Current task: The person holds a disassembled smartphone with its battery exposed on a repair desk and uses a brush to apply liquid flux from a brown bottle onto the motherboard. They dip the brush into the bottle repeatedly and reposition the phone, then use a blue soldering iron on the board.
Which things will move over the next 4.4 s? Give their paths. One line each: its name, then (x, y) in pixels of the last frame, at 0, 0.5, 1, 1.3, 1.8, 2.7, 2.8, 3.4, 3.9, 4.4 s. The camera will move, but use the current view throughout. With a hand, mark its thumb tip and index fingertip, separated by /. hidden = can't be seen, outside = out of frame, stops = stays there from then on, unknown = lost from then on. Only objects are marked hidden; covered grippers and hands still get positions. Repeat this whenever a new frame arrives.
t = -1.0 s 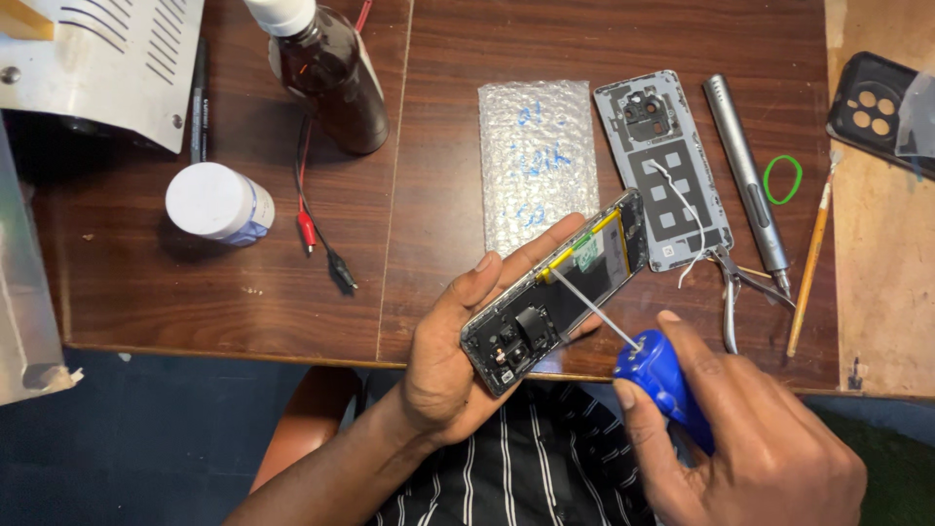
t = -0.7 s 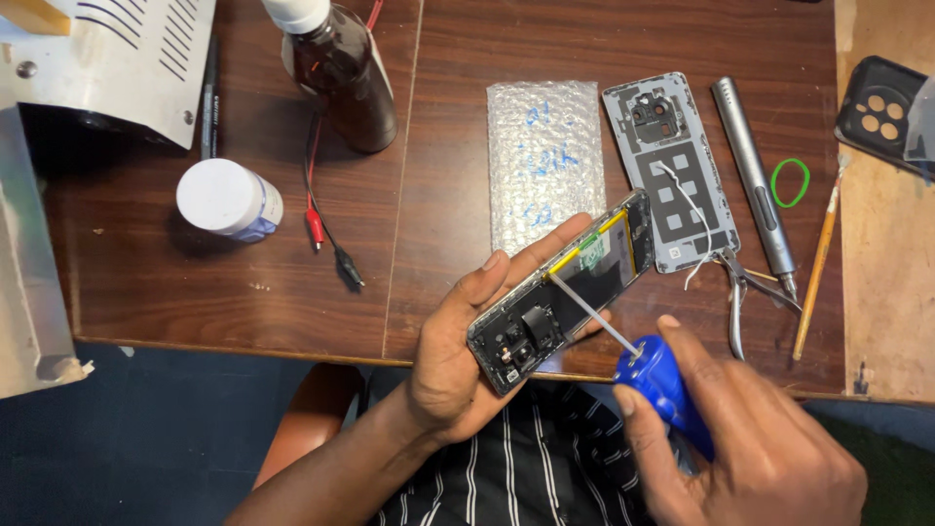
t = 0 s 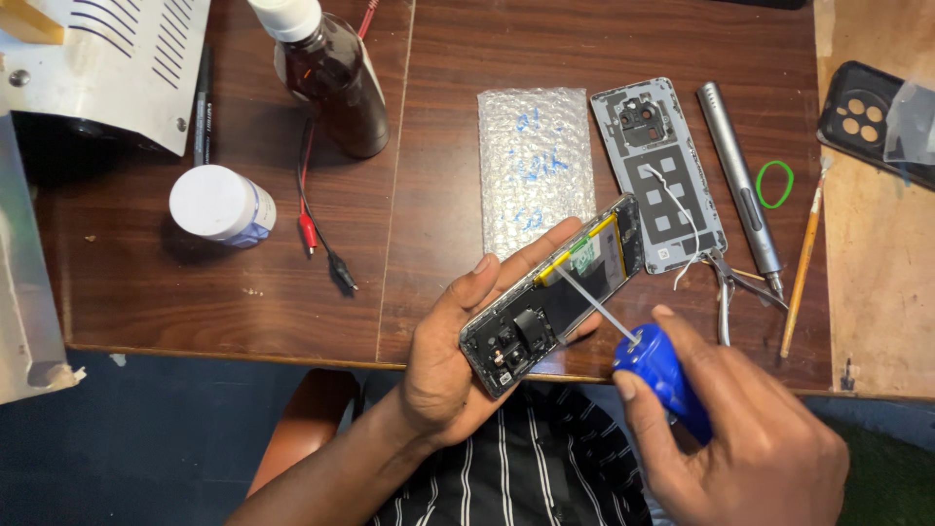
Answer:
blue needle-tip dispenser bottle: (662, 377) (661, 369) (671, 366) (673, 364) (673, 366) (673, 367) (673, 367) (671, 368) (666, 366) (678, 355)
right hand: (634, 368)/(667, 309) (633, 364)/(667, 305) (638, 364)/(673, 306) (640, 364)/(676, 307) (639, 368)/(676, 310) (642, 367)/(680, 308) (643, 367)/(681, 306) (639, 368)/(680, 309) (630, 364)/(667, 306) (646, 346)/(683, 291)

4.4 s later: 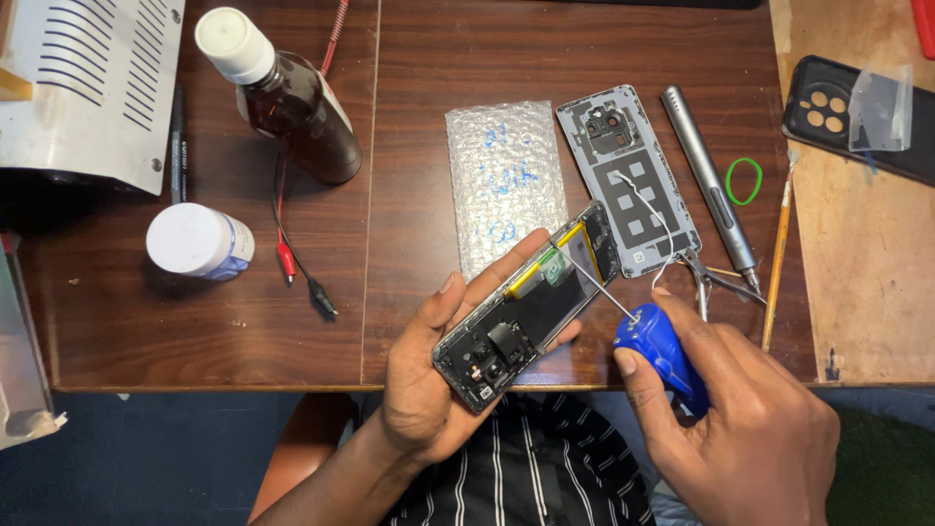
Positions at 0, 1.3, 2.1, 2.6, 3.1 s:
blue needle-tip dispenser bottle: (660, 357) (663, 334) (654, 342) (654, 346) (649, 350)
right hand: (629, 349)/(661, 292) (629, 329)/(660, 281) (624, 337)/(654, 287) stops

